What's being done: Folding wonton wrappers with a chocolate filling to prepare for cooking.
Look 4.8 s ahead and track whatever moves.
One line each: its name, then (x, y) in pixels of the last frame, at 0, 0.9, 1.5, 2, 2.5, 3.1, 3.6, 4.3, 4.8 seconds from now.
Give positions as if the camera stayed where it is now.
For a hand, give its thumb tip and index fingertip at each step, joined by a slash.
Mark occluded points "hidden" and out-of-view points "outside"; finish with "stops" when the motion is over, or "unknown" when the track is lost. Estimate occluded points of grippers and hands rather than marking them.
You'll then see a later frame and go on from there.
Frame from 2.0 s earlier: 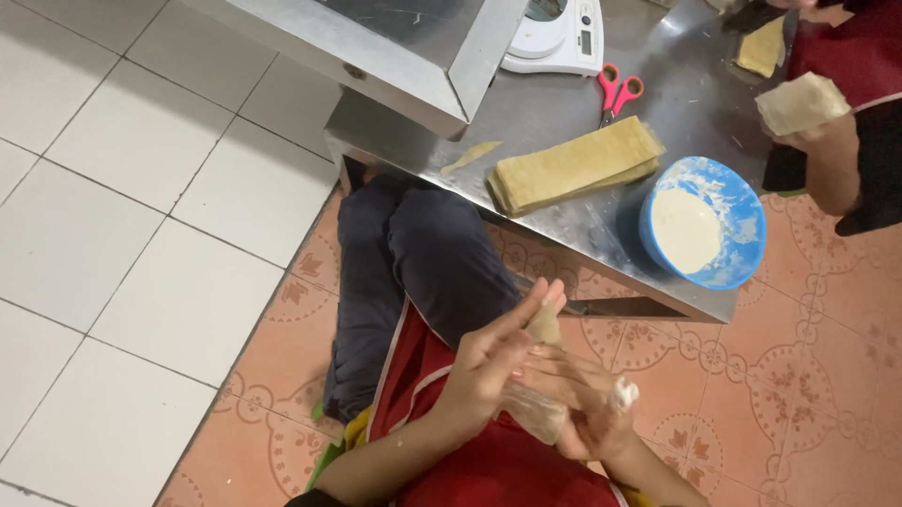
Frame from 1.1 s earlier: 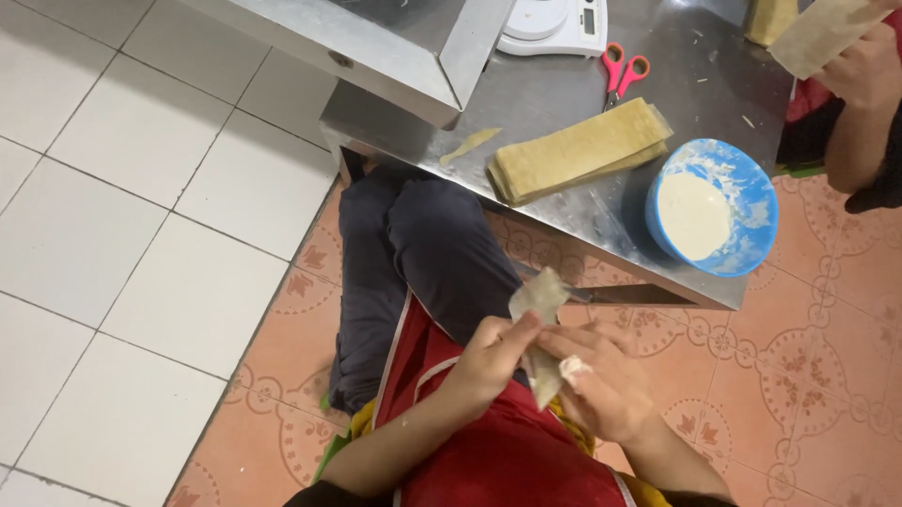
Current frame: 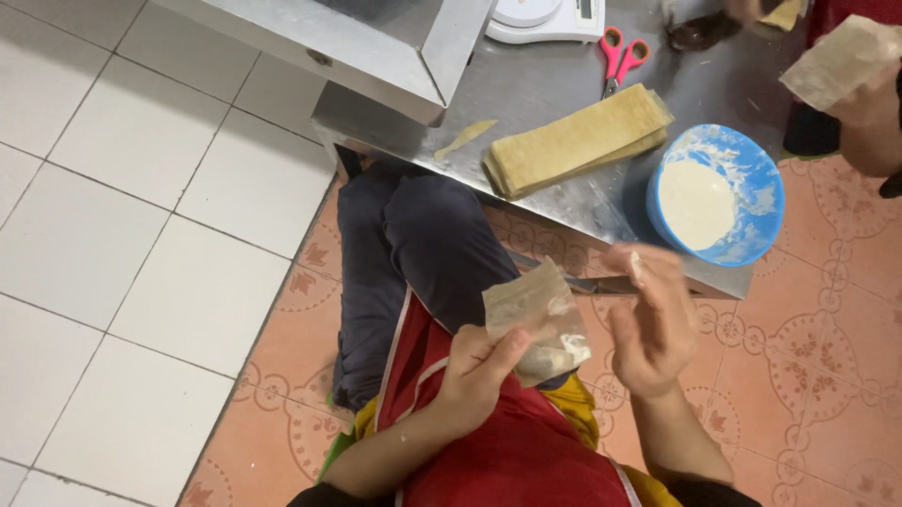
pale wonton wrapper: (537, 324) (540, 329) (524, 286) (537, 295) (533, 298) (513, 311) (528, 338) (526, 301) (529, 318)
left hand: (519, 340)/(543, 354) (517, 321)/(544, 335) (534, 325)/(517, 254) (546, 333)/(548, 279) (533, 330)/(535, 259) (511, 346)/(475, 231) (519, 321)/(492, 229) (528, 308)/(546, 278) (526, 312)/(545, 302)
right hand: (611, 298)/(624, 266) (573, 331)/(597, 256) (702, 217)/(685, 178) (649, 260)/(634, 255) (601, 292)/(572, 281) (545, 347)/(571, 319) (539, 352)/(578, 315) (612, 273)/(592, 264) (567, 315)/(582, 284)

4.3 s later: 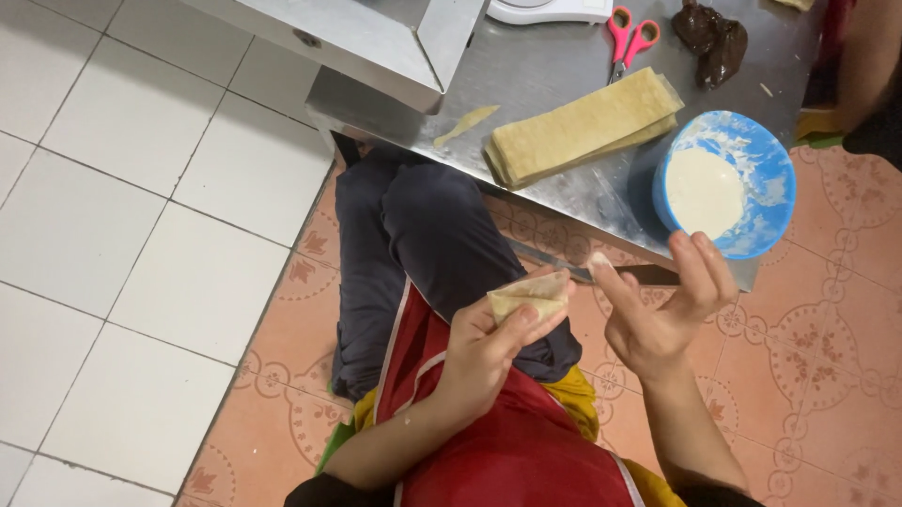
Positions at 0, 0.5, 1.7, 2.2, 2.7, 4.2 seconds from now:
pale wonton wrapper: (530, 299) (533, 316) outside hidden hidden hidden
left hand: (531, 307)/(550, 274) (530, 310)/(549, 299) (510, 269)/(482, 211) (487, 245)/(483, 205) (487, 257)/(492, 218) (519, 334)/(550, 309)
right hand: (619, 271)/(599, 261) (572, 314)/(589, 283) outside (518, 177)/(531, 105) (539, 149)/(530, 96) (612, 294)/(646, 237)

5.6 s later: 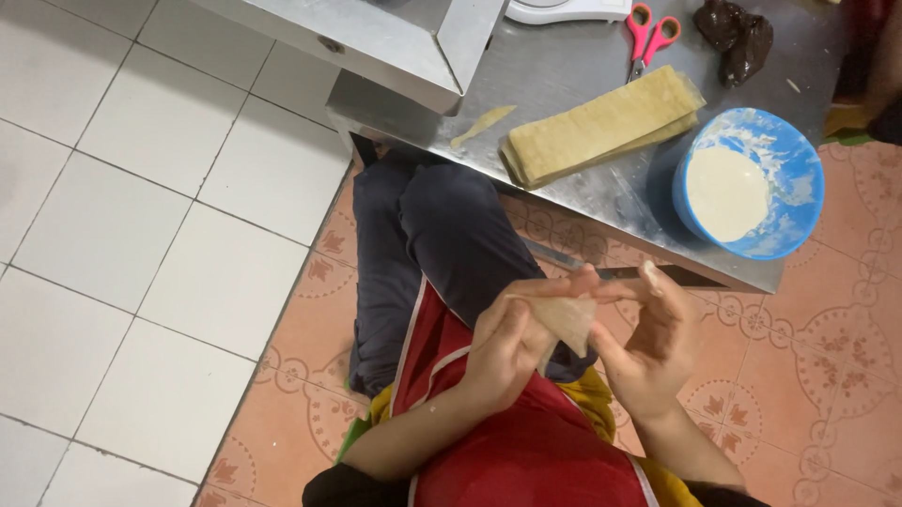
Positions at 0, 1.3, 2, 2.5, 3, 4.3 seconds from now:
pale wonton wrapper: (564, 323) (568, 271) (535, 233) (543, 221) (565, 271) (556, 297)
piping bag of chocolate filling: (734, 38) (734, 38) (755, 38) outside (659, 248) (733, 211)
left hand: (519, 297)/(564, 282) (530, 299)/(548, 259) (506, 265)/(518, 226) (512, 255)/(526, 216) (529, 305)/(554, 253) (533, 341)/(555, 280)
right hand: (587, 321)/(643, 268) (764, 44)/outside (746, 74)/outside outside (650, 288)/(590, 186) (626, 290)/(588, 204)

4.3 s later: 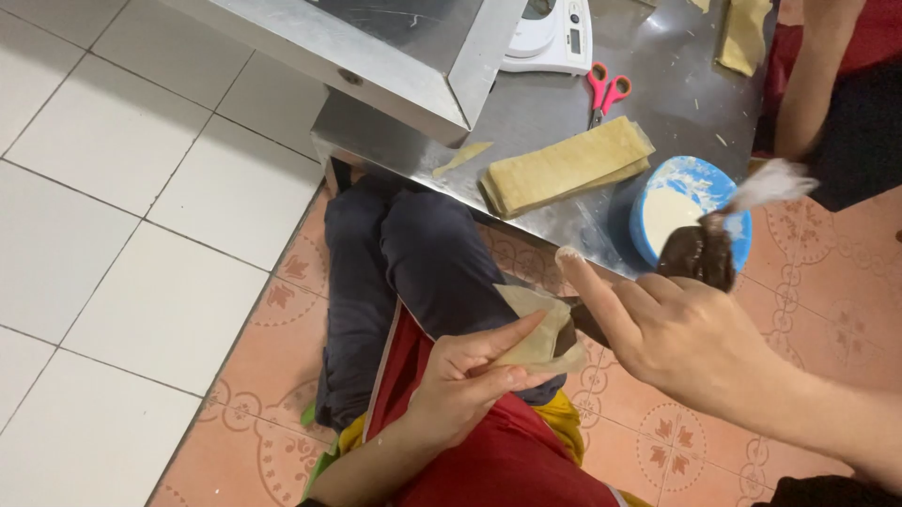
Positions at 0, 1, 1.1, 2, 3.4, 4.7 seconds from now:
pale wonton wrapper: (543, 332) (556, 316) (559, 318) (565, 337) (533, 306) (541, 323)
piping bag of chocolate filling: (691, 262) (670, 134) stops
left hand: (524, 372)/(540, 317) (514, 331)/(527, 296) (516, 332)/(528, 297) (537, 357)/(549, 321) (524, 325)/(530, 300) (525, 324)/(525, 289)
right hand: (605, 325)/(577, 253) (646, 270)/(687, 216) (642, 333)/(677, 269) (631, 372)/(655, 324) (708, 245)/(691, 225) (595, 375)/(670, 328)

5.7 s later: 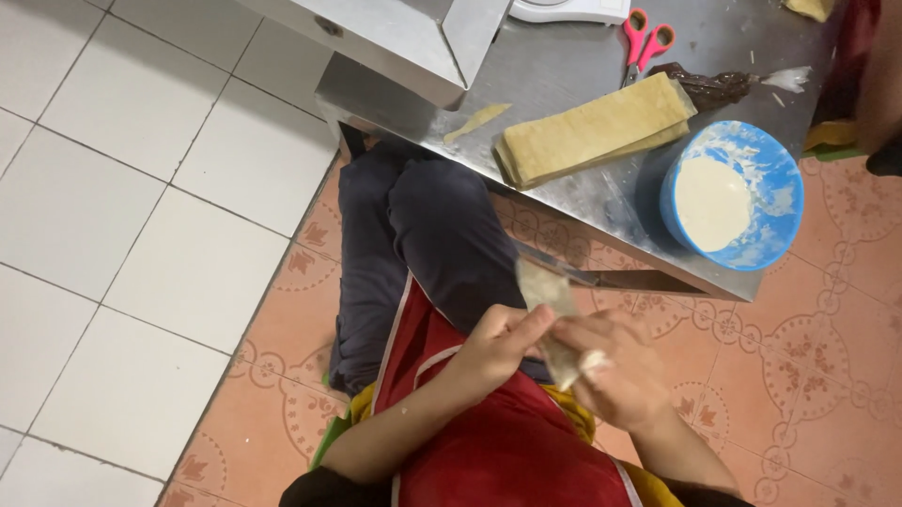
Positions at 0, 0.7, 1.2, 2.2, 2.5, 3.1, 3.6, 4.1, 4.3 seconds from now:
pale wonton wrapper: (550, 321) (539, 310) (538, 298) (543, 325) (547, 304) (570, 296) (558, 286) (562, 298) (554, 293)
left hand: (545, 315)/(567, 345) (521, 311)/(540, 314) (525, 322)/(549, 319) (524, 309)/(542, 319) (536, 307)/(518, 334) (555, 358)/(538, 255) (561, 323)/(561, 254) (570, 328)/(577, 262) (554, 326)/(563, 258)
right hand: (568, 350)/(596, 345) (606, 318)/(583, 325) (588, 321)/(625, 261) (593, 335)/(607, 247) (561, 326)/(597, 264) (581, 313)/(629, 253) (736, 213)/(701, 192) (619, 284)/(585, 276) (634, 300)/(605, 286)

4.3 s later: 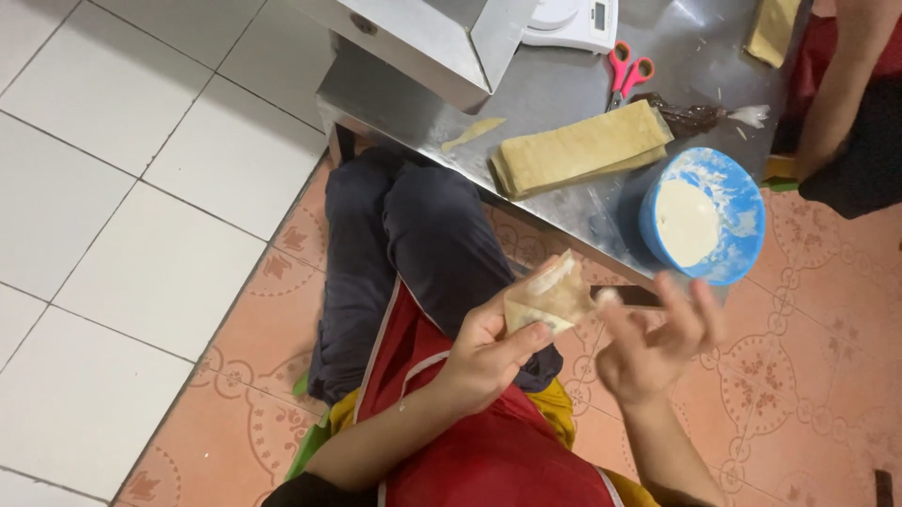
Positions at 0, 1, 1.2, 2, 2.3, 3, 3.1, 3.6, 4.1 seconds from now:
pale wonton wrapper: (547, 297) (549, 316) (526, 308) (549, 367) (544, 355) (539, 322) (538, 319) (533, 334) (521, 333)
left hand: (547, 329)/(555, 265) (546, 330)/(548, 260) (535, 314)/(524, 242) (554, 362)/(555, 261) (541, 347)/(529, 247) (541, 334)/(558, 305) (540, 329)/(556, 309) (541, 337)/(552, 324) (511, 312)/(537, 316)
right hand: (620, 307)/(593, 293) (593, 303)/(633, 259) (585, 321)/(622, 297) (558, 325)/(584, 285) (573, 345)/(615, 317) (592, 319)/(581, 320) (607, 319)/(581, 317) (581, 352)/(609, 318) (601, 380)/(618, 345)

